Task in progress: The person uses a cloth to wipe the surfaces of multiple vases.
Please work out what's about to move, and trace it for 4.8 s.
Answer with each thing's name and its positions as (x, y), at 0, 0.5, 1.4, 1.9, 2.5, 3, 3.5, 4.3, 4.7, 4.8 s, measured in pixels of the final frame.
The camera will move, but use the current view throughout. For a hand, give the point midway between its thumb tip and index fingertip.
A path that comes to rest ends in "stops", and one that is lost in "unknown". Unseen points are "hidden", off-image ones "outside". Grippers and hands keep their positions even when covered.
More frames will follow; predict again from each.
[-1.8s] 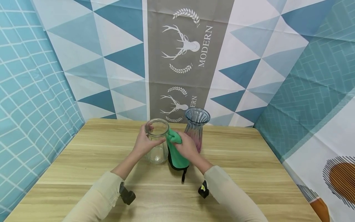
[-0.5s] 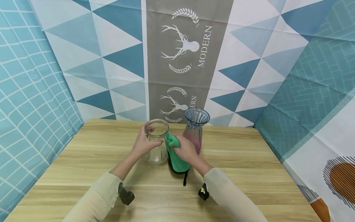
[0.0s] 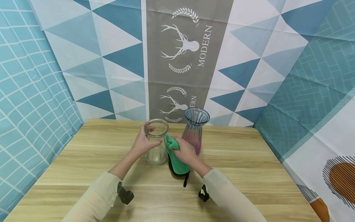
green cloth with black trim: (177, 158) (177, 159) (176, 149) (177, 152) (178, 156) (178, 157) (181, 155) (197, 153) (207, 153) (208, 153)
left hand: (153, 131) (153, 131) (152, 131) (152, 131) (152, 131) (152, 131) (148, 134) (148, 144) (161, 150) (164, 149)
right hand: (166, 143) (166, 144) (167, 133) (165, 136) (166, 141) (167, 142) (171, 141) (189, 137) (200, 137) (202, 137)

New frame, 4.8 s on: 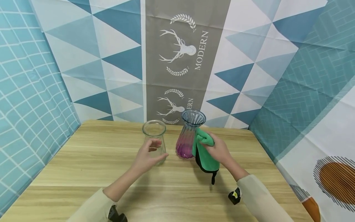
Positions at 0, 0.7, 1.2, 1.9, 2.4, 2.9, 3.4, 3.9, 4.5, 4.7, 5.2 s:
green cloth with black trim: (205, 153) (207, 149) (204, 148) (201, 147) (201, 151) (201, 158) (203, 160) (204, 153) (204, 147) (204, 147) (204, 154)
left hand: (161, 150) (180, 133) (183, 128) stops
right hand: (199, 138) (203, 133) (202, 131) (199, 131) (197, 138) (197, 143) (197, 146) (199, 138) (201, 130) (200, 131) (198, 141)

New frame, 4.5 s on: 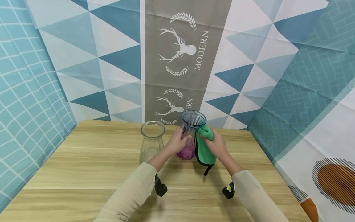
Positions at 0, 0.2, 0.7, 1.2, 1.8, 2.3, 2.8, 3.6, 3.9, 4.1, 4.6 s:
green cloth with black trim: (204, 148) (203, 148) (204, 155) (205, 161) (206, 162) (205, 156) (205, 149) (205, 147) (206, 149) (206, 153) (207, 159)
right hand: (201, 131) (200, 132) (198, 142) (198, 146) (198, 147) (199, 141) (201, 133) (202, 130) (200, 134) (200, 137) (199, 145)

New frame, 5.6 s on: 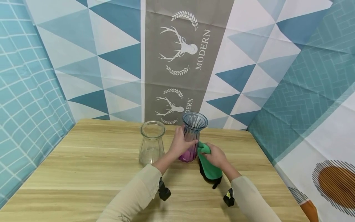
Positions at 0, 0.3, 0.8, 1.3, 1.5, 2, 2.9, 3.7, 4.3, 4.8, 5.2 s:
green cloth with black trim: (208, 164) (208, 161) (207, 152) (208, 146) (207, 146) (207, 146) (208, 152) (209, 159) (210, 163) (210, 163) (210, 160)
right hand: (199, 150) (200, 145) (202, 137) (204, 130) (204, 128) (203, 129) (201, 136) (199, 143) (199, 149) (200, 148) (200, 144)

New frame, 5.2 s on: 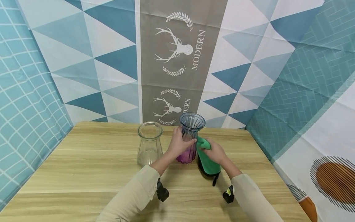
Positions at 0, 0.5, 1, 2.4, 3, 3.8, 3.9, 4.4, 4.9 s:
green cloth with black trim: (207, 160) (206, 152) (206, 147) (207, 155) (207, 162) (207, 158) (207, 156) (205, 149) (205, 142)
right hand: (198, 144) (199, 136) (201, 129) (198, 138) (198, 146) (198, 142) (199, 141) (201, 133) (205, 125)

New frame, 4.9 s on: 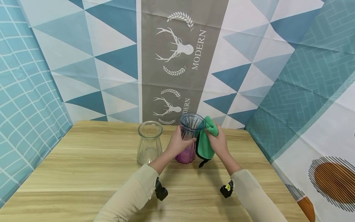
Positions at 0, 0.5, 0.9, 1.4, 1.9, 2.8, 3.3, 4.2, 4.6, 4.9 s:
green cloth with black trim: (205, 141) (204, 142) (204, 147) (204, 152) (207, 159) (206, 157) (205, 147) (205, 152) (206, 158) (207, 162)
right hand: (205, 125) (203, 126) (200, 131) (198, 137) (198, 143) (199, 141) (203, 130) (199, 136) (199, 142) (198, 146)

